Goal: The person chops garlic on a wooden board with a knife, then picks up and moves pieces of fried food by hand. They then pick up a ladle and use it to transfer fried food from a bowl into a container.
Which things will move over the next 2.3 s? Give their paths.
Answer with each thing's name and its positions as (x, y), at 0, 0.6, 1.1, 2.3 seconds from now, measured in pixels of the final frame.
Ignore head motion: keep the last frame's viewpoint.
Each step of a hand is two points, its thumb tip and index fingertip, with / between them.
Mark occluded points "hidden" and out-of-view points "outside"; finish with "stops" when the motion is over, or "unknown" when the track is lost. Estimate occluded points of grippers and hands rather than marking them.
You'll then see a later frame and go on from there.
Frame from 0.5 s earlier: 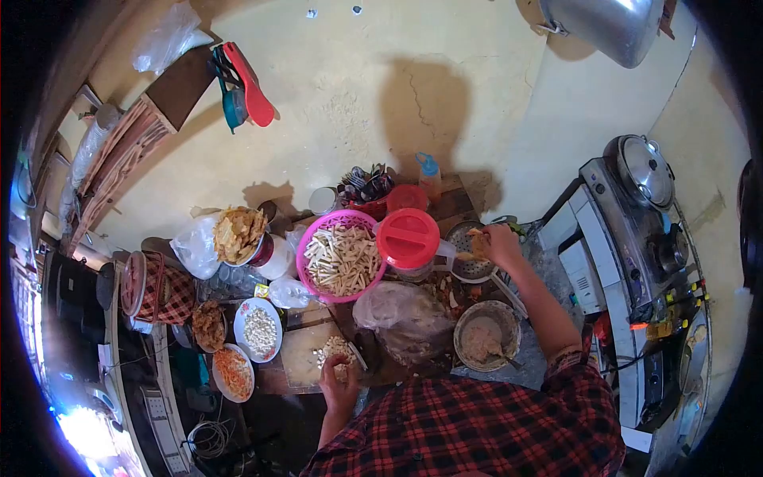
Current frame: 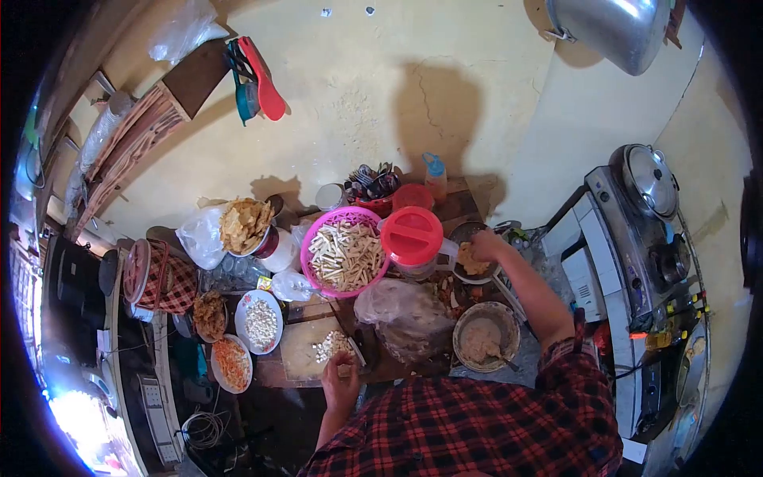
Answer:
left hand: (353, 367)/(345, 356) (344, 376)/(335, 365) (333, 376)/(325, 365) (257, 360)/(251, 348)
right hand: (480, 254)/(476, 247) (474, 268)/(477, 249) (470, 269)/(475, 249) (468, 264)/(480, 253)

